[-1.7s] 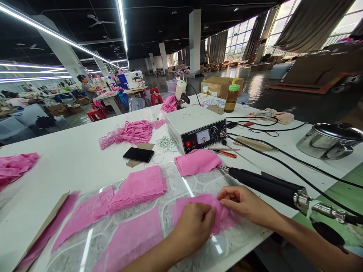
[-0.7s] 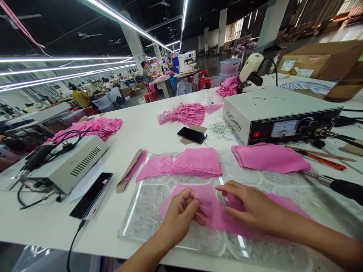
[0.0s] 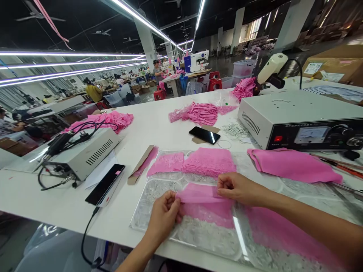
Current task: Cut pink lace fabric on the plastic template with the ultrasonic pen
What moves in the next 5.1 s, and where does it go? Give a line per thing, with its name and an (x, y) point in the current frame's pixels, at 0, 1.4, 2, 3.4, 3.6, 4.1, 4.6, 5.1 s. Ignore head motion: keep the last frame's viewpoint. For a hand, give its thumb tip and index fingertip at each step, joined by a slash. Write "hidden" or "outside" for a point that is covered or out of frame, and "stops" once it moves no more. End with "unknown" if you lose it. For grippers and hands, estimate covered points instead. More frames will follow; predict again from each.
pink lace fabric piece: (204, 202) (207, 201) (207, 205) (203, 204) (203, 205) (203, 204) (207, 195) (207, 195)
pink lace fabric piece: (286, 237) (286, 237) (286, 237) (286, 237) (286, 237) (286, 237) (289, 223) (292, 224)
left hand: (185, 197)/(180, 204) (191, 183)/(184, 189) (177, 202)/(179, 200) (174, 205)/(175, 206) (171, 202)/(174, 205) (171, 199)/(174, 202) (213, 217)/(229, 212) (261, 203)/(270, 201)
right hand: (216, 193)/(224, 193) (213, 196)/(221, 198) (215, 187)/(214, 191) (229, 221)/(228, 230) (230, 223)/(227, 233) (239, 230)/(230, 238) outside/(348, 234) outside

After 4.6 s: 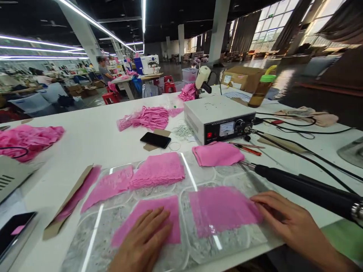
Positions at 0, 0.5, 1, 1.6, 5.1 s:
pink lace fabric piece: (223, 209) (229, 209) (227, 209) (225, 207) (226, 202)
left hand: (162, 240)/(175, 226) (201, 202)/(208, 197) (197, 190)/(199, 190) (192, 201)/(198, 196) (226, 218)/(238, 211)
right hand: (257, 205)/(250, 204) (260, 209)/(260, 208) (246, 190)/(242, 190) (252, 195)/(248, 197) (283, 203)/(274, 189)

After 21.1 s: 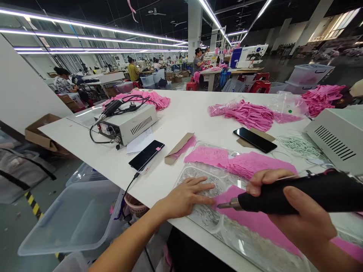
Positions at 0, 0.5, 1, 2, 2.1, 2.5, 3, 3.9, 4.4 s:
black ultrasonic cutting pen: (301, 196) (289, 196) (288, 197) (342, 181) (337, 181) (358, 184) (354, 181) (338, 178) (342, 179)
left hand: (189, 199)/(214, 204) (190, 199)/(213, 205) (190, 199)/(213, 205) (230, 215)/(237, 206) (231, 216)/(237, 206) (231, 207)/(239, 200) (234, 209)/(240, 197) (231, 208)/(238, 198) (214, 211)/(223, 200)
right hand: (287, 185)/(271, 185) (273, 188)/(259, 185) (268, 188)/(257, 189) (307, 170)/(296, 167) (304, 170)/(293, 167) (322, 172)/(309, 168) (318, 170)/(305, 168) (305, 168)/(292, 166) (303, 168)/(295, 167)

